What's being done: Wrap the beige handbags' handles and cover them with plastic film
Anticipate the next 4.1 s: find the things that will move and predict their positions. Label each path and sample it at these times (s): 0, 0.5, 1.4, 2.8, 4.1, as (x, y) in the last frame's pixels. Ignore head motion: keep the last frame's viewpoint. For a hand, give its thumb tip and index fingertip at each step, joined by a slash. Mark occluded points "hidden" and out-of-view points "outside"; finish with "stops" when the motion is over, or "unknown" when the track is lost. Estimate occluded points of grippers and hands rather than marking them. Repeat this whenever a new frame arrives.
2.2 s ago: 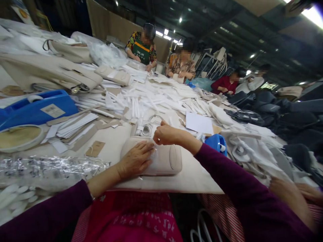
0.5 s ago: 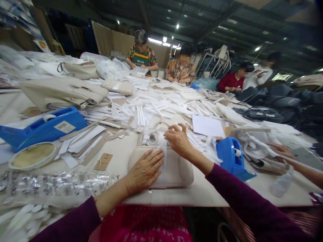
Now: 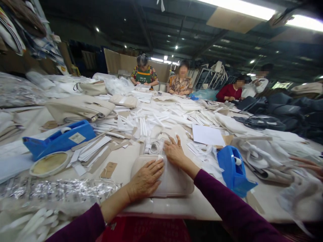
beige handbag with wrapped handles: (163, 173) (164, 171) (166, 190) (173, 172) (158, 161)
clear plastic film strip: (164, 172) (163, 171) (166, 188) hidden hidden
left hand: (160, 183)/(167, 172) (143, 162)/(142, 157) (164, 162)/(166, 153) (193, 170)/(190, 169) (189, 173)/(184, 171)

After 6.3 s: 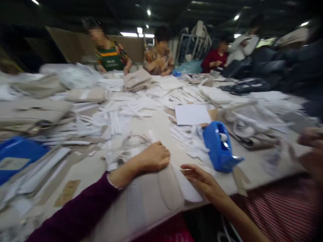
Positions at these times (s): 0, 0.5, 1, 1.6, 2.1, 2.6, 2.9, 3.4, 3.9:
beige handbag with wrapped handles: (141, 198) (149, 186) (157, 175) (143, 201) (139, 205) (137, 205) (136, 208) (148, 202) (160, 197)
clear plastic film strip: (134, 203) hidden hidden (137, 206) (139, 204) (141, 202) (137, 205) hidden hidden
white foam sheet: (188, 185) (180, 171) (175, 164) (176, 168) hidden hidden hidden hidden hidden
right hand: (192, 180)/(184, 169) (189, 190)/(185, 187) (175, 176)/(178, 171) (175, 174)/(176, 175) (179, 182)/(174, 173) (181, 185)/(176, 177) (173, 188)/(176, 190) outside unknown

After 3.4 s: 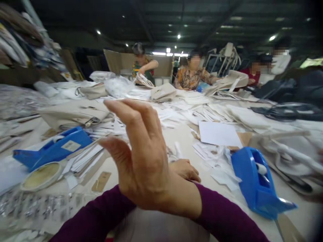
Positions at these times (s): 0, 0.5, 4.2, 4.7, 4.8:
beige handbag with wrapped handles: (159, 212) (172, 211) hidden (177, 206) (178, 204)
long white foam sheet: hidden hidden (144, 122) outside outside

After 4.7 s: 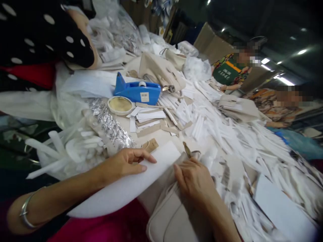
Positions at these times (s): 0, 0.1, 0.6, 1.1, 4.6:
beige handbag with wrapped handles: (179, 218) (176, 213) (181, 218) (179, 223) (223, 95)
long white foam sheet: (129, 183) (120, 192) (141, 208) (142, 206) hidden
left hand: (147, 173)/(155, 163) (145, 178)/(153, 171) (165, 188)/(176, 178) (133, 198)/(158, 197) (213, 81)/(203, 80)
right hand: (174, 167)/(179, 184) (175, 166)/(181, 186) (175, 166)/(178, 182) (169, 165)/(175, 176) (245, 96)/(239, 100)

